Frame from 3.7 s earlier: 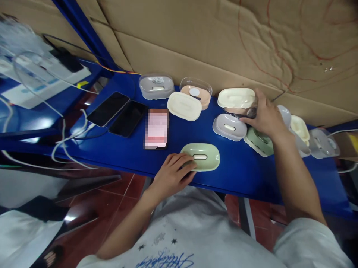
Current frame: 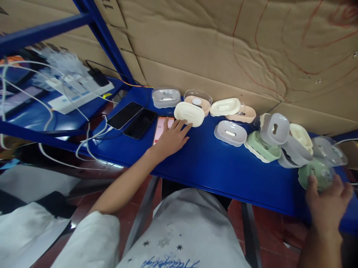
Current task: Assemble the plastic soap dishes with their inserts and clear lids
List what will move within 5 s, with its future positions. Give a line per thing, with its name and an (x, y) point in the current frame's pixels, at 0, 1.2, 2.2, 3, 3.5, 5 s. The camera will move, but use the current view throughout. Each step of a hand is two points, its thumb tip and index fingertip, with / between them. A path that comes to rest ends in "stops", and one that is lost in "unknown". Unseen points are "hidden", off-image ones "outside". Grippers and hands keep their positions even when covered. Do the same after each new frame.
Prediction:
cream soap dish base: (189, 114) (198, 165) (198, 167) hidden hidden hidden
peach soap dish insert: (199, 104) (199, 104) (204, 136) (199, 168) (198, 169) (201, 167)
clear lid with sticker: (198, 98) (200, 129) hidden (201, 139) (210, 146) (201, 164)
left hand: (186, 136)/(192, 124) (191, 176)/(194, 175) (190, 177)/(192, 162) (192, 179)/(192, 173) (193, 182)/(191, 155) (194, 177)/(193, 152)

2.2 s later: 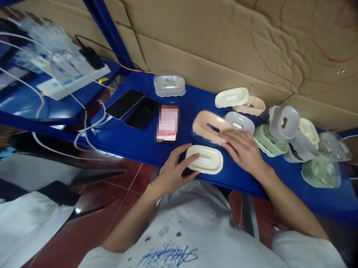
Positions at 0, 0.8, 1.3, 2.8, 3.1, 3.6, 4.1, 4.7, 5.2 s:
peach soap dish insert: (212, 127) (206, 160) (206, 162) (207, 159) (198, 114) (196, 97) stops
clear lid with sticker: hidden (207, 131) (217, 138) (207, 156) (198, 110) (196, 92) stops
grey soap dish insert: (240, 123) (240, 123) (240, 123) (240, 123) (243, 125) (225, 129) (219, 125) (217, 115) (212, 110)
left hand: (195, 169)/(198, 155) (197, 171)/(198, 166) (198, 174)/(198, 148) (199, 169)/(199, 145) (193, 124)/(190, 108) (212, 140)/(217, 136) (210, 133)/(215, 129) (209, 122)/(209, 119) (205, 117)/(205, 114)
right hand: (223, 144)/(216, 135) (222, 156)/(212, 146) (223, 152)/(222, 136) (215, 174)/(215, 160) (234, 144)/(239, 126) (236, 121)/(229, 113) (219, 136)/(216, 129) (237, 106)/(243, 86) (247, 127)/(249, 118)

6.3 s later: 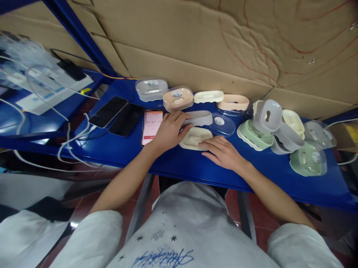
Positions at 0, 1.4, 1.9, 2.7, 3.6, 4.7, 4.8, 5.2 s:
grey soap dish insert: (198, 118) (203, 130) (200, 131) (184, 119) stops
clear lid with sticker: (221, 124) (204, 127) (200, 126) (183, 115) stops
cream soap dish base: (209, 96) (209, 96) (209, 96) (208, 104) (221, 122) (228, 131) (224, 133) (213, 140)
peach soap dish insert: (233, 102) (233, 102) (233, 102) (231, 112) (230, 116) (221, 115) (228, 115) (217, 127)
left hand: (191, 126)/(191, 122) (197, 142)/(207, 115) (196, 140)/(204, 117) (202, 122)/(209, 112) (216, 144)/(223, 136) (216, 142)/(231, 132) (217, 144)/(227, 133) (209, 141)/(215, 127)
right hand: (203, 153)/(197, 145) (208, 141)/(201, 129) (212, 134)/(205, 121) (224, 124)/(221, 116) (236, 118)/(231, 113) (236, 115)/(231, 116) (239, 115)/(236, 111) (218, 136)/(211, 129)

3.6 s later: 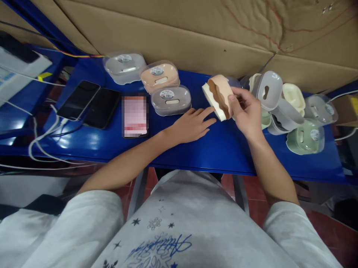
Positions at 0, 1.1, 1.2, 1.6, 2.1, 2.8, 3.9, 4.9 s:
cream soap dish base: (213, 103) (220, 113) (216, 116) (204, 125) (208, 125) hidden hidden hidden
peach soap dish insert: (222, 95) (212, 94) (221, 93) (207, 109) (206, 109) (207, 111) (202, 114) (201, 112)
clear lid with sticker: hidden (221, 83) (221, 83) (221, 83) (221, 83) (221, 83) (215, 91) (202, 104)
left hand: (208, 129)/(216, 120) (208, 126)/(224, 114) (209, 128)/(220, 115) (201, 125)/(206, 109) (201, 125)/(204, 114) (197, 123)/(203, 116) (196, 125)/(198, 100) (197, 122)/(201, 92)
right hand: (229, 96)/(224, 91) (229, 93)/(224, 95) (232, 92)/(229, 89) (210, 120)/(201, 113) (212, 121)/(202, 118) (207, 125)/(199, 118) (221, 98)/(220, 86) (213, 123)/(204, 114)

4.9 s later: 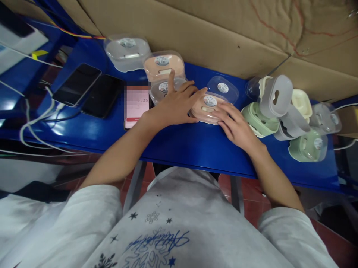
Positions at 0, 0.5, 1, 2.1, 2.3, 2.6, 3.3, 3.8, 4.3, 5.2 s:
peach soap dish insert: (207, 109) (207, 108) (209, 108) (205, 72) stops
clear lid with sticker: (209, 102) (209, 101) (210, 101) (204, 65) stops
clear lid with sticker: (223, 89) (223, 89) (223, 89) (223, 89) (205, 123) (200, 112) (203, 126) (210, 115) (211, 101) (222, 98)
grey soap dish insert: (276, 96) (276, 96) (276, 96) (276, 96) (279, 93) (269, 83) (233, 96) (223, 111) (208, 115) (208, 115)
cream soap dish base: (263, 86) (263, 86) (263, 86) (263, 86) (263, 86) (244, 89) (215, 104) (210, 116) (205, 128) (206, 129)
left hand: (202, 120)/(209, 89) (202, 119)/(212, 88) (203, 120)/(210, 89) (214, 99)/(219, 83) (206, 135)/(216, 114) (197, 124)/(212, 113) (199, 133)/(213, 129) (207, 128)/(216, 114) (211, 116)/(213, 105) (200, 131)/(207, 125)
right hand: (219, 123)/(210, 112) (219, 122)/(209, 109) (220, 120)/(209, 107) (243, 110)/(239, 101) (264, 99)/(273, 92) (260, 102)/(263, 91) (226, 113)/(227, 101) (224, 129)/(217, 119) (215, 130)/(209, 125) (212, 129)/(208, 120)

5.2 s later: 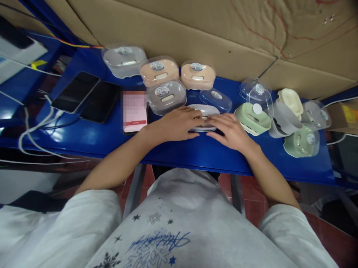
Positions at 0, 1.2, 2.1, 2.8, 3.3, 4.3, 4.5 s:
grey soap dish insert: (167, 97) (167, 97) (167, 97) (167, 97) (164, 93) (181, 94) (181, 93)
clear lid with sticker: (164, 92) (164, 92) (164, 92) (164, 92) (163, 88) (179, 88) (179, 88)
clear lid with sticker: (216, 99) (218, 101) (202, 117) (203, 115) (204, 110) (219, 100) (219, 100)
grey soap dish insert: (204, 116) (200, 121) (202, 123) (203, 120) (203, 115) (217, 104) (217, 104)
clear lid with sticker: (257, 100) (257, 100) (257, 100) (257, 100) (257, 100) (254, 102) (248, 97)
left hand: (197, 132)/(203, 126) (192, 130)/(193, 130) (194, 128)/(206, 111) (196, 125)/(205, 113) (193, 115)/(194, 100) (195, 115)/(204, 114) (195, 113)/(205, 107)
right hand: (209, 129)/(204, 121) (218, 113)/(214, 100) (213, 129)/(204, 114) (209, 138)/(204, 113) (210, 127)/(205, 110) (245, 111)/(247, 94) (251, 106)/(251, 93)

